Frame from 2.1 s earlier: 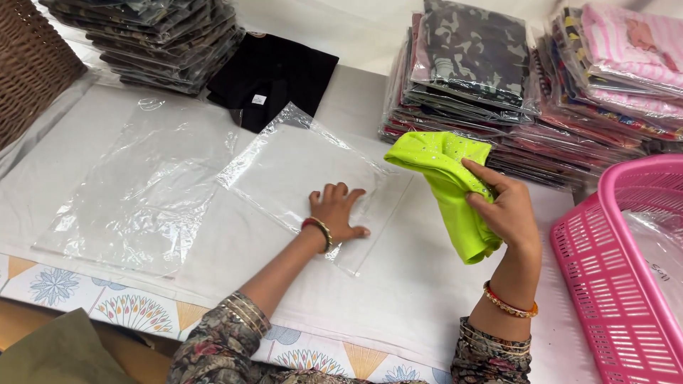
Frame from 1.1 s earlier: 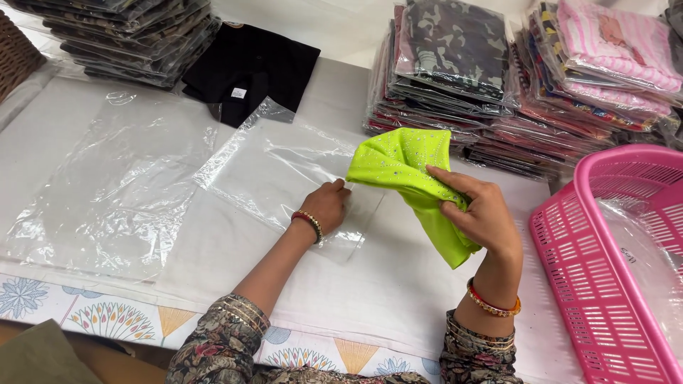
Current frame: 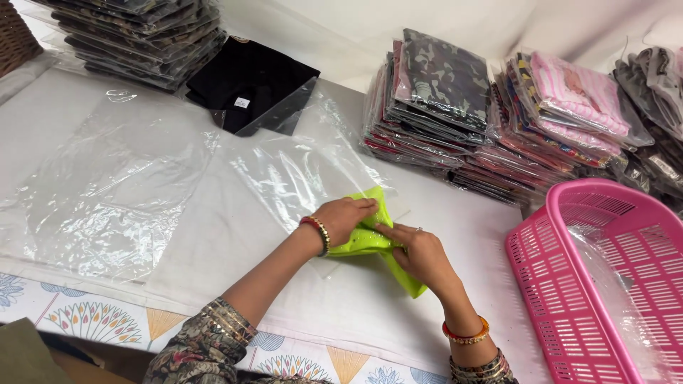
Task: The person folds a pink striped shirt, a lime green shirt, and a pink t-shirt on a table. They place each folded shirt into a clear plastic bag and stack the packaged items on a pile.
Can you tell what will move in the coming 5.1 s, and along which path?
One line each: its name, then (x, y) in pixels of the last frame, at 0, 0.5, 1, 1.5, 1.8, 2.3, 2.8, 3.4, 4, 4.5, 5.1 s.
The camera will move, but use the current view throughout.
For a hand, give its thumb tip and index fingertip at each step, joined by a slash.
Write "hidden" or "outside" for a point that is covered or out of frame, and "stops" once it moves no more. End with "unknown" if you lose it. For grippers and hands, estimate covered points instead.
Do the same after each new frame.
lime green shirt: (374, 235) (362, 211) (369, 219) (373, 233) (373, 227) (367, 227) (368, 233) (370, 235) (367, 226) (365, 216) (356, 214)
clear plastic bag: (307, 171) (338, 185) (340, 184) (343, 190) (343, 188) (337, 189) (343, 193) (343, 194) (342, 187) stops
left hand: (347, 225)/(376, 206) (367, 240)/(391, 224) (373, 237)/(378, 233) (348, 250)/(356, 240) (353, 249)/(366, 228) (346, 258)/(365, 227) (347, 286)/(364, 277) (341, 291)/(372, 281) (358, 279)/(368, 277) (389, 264)/(378, 251) (380, 231)/(389, 213)
right hand: (396, 251)/(375, 228) (384, 241)/(387, 224) (409, 236)/(398, 213) (375, 277)/(371, 246) (355, 292)/(355, 251) (351, 286)/(350, 249) (412, 252)/(425, 226) (415, 255)/(429, 227) (430, 259)/(417, 236) (369, 280)/(386, 247) (383, 269)/(384, 248)

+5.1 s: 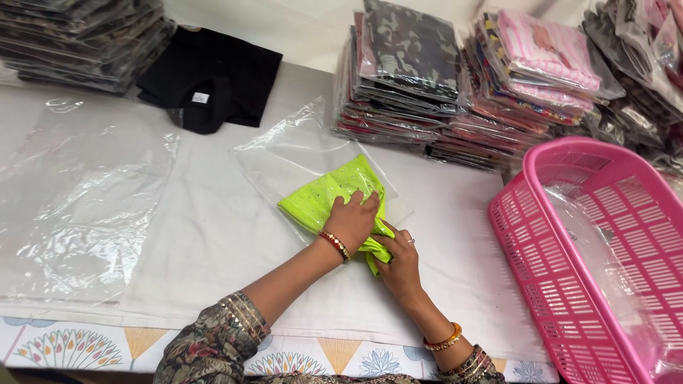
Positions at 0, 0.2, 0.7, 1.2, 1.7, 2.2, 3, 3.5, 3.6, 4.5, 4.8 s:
lime green shirt: (339, 203) (332, 196) (315, 174) (320, 203) (324, 203) (321, 208) (320, 209) (326, 208) (328, 211) (332, 219) (322, 216)
clear plastic bag: (320, 179) (320, 179) (332, 189) (334, 225) (336, 221) (333, 223) (332, 225) (338, 224) (340, 228) (342, 235) (326, 236)
left hand: (365, 218)/(373, 198) (367, 221)/(378, 199) (384, 221)/(391, 200) (411, 297)/(420, 254) (325, 224)/(329, 201) (319, 228)/(313, 190) (302, 208)/(292, 180) (307, 249)/(304, 200) (307, 249)/(303, 199) (326, 306)/(348, 265) (272, 284)/(291, 239)
right hand: (372, 256)/(371, 235) (364, 248)/(365, 230) (337, 215)/(342, 198) (363, 244)/(363, 215) (365, 243)/(362, 226) (318, 225)/(316, 188) (290, 236)/(285, 201) (324, 257)/(319, 219) (320, 273)/(311, 236) (415, 241)/(417, 229) (393, 255)/(393, 231)

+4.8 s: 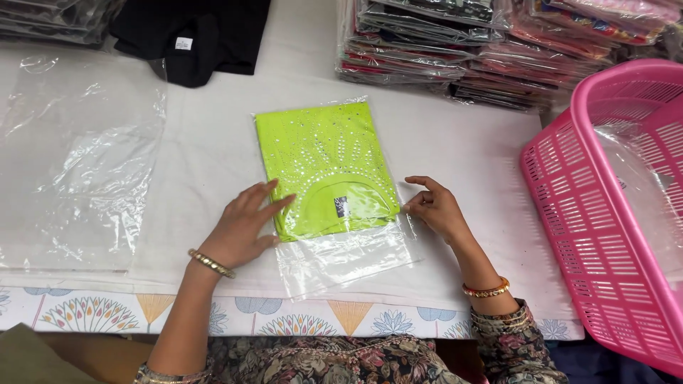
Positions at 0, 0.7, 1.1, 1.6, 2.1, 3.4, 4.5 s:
lime green shirt: (326, 171) (327, 165) (328, 156) (327, 178) (324, 174) (330, 197) (330, 197)
clear plastic bag: (332, 192) (333, 185) (330, 160) (329, 180) (326, 176) (333, 200) (333, 200)
bagged camouflage shirt: (435, 10) (435, 10) (435, 10) (435, 10) (435, 10) outside (407, 95)
left hand: (280, 242)/(295, 196) (277, 240)/(277, 220) (265, 219)/(268, 208) (265, 256)/(267, 247) (269, 224)/(242, 191) (337, 149)/(324, 104) (349, 142)/(346, 139)
right hand: (405, 209)/(405, 182) (409, 213)/(406, 192) (411, 198)/(410, 193) (408, 240)/(406, 229) (401, 202)/(401, 186) (458, 20)/outside (435, 167)/(428, 157)

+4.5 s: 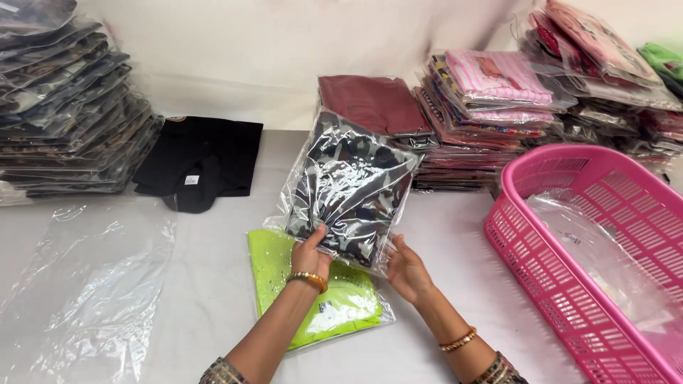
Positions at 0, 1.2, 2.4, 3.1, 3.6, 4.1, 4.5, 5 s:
lime green shirt: (318, 297) (318, 297) (318, 297) (302, 267) (306, 270) (310, 270) (307, 263) (347, 118)
clear plastic bag: (321, 299) (321, 299) (321, 299) (305, 269) (308, 272) (312, 272) (309, 265) (346, 116)
bagged camouflage shirt: (347, 190) outside hidden hidden hidden hidden hidden hidden
left hand: (322, 227)/(320, 225) (39, 60)/(22, 49) (165, 180)/(158, 162) (258, 322)/(242, 295) (263, 325)/(244, 303) (275, 311)/(254, 297) (273, 304)/(253, 281) (300, 174)/(276, 131)
right hand: (397, 237)/(392, 229) (100, 27)/(98, 12) (352, 227)/(354, 202) (362, 296)/(367, 257) (374, 295)/(378, 263) (379, 289)/(385, 262) (357, 269)/(358, 235) (414, 146)/(430, 91)

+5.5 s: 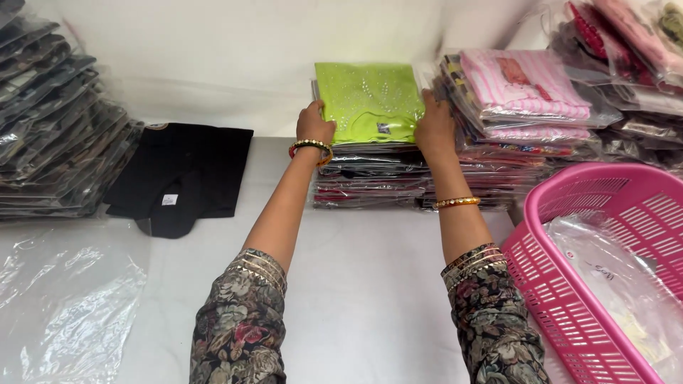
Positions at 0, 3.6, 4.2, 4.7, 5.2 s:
lime green shirt: (369, 102) (365, 117) stops
clear plastic bag: (370, 103) (366, 118) stops
bright pink printed t-shirt: hidden (60, 321) (264, 294) (258, 287) (260, 310)
left hand: (333, 123)/(320, 102) outside (126, 280)/(130, 284) (291, 311)/(282, 287) (321, 328)/(320, 322)
right hand: (425, 124)/(427, 90) (335, 314)/(324, 292) (384, 247)/(377, 250) (359, 274)/(354, 265) (359, 312)/(357, 305)

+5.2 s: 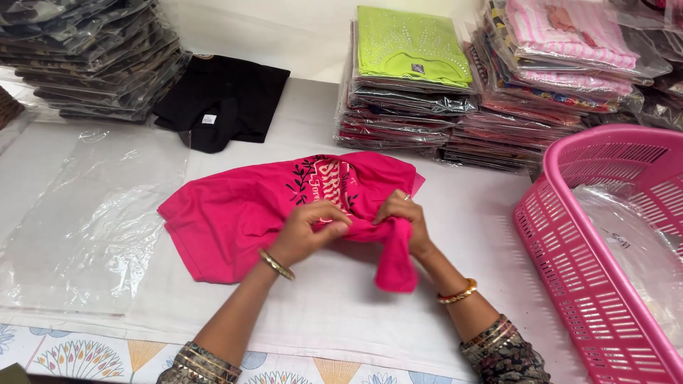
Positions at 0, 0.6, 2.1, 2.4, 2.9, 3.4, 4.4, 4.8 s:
bright pink printed t-shirt: (293, 208) (319, 231) (334, 246) (331, 211) (343, 119) (338, 210) stops
left hand: (346, 228)/(345, 224) (263, 199)/(257, 180) (269, 253)/(279, 226) (200, 142)/(212, 137) (184, 83)/(184, 83) (195, 242)/(194, 235) (219, 190)/(219, 177) (220, 232)/(210, 192)
right hand: (379, 229)/(378, 223) (398, 186)/(412, 161) (438, 226)/(444, 211) (458, 195)/(463, 166) (537, 134)/(537, 108) (470, 299)/(467, 288) (472, 234)/(483, 206) (475, 277)/(493, 246)

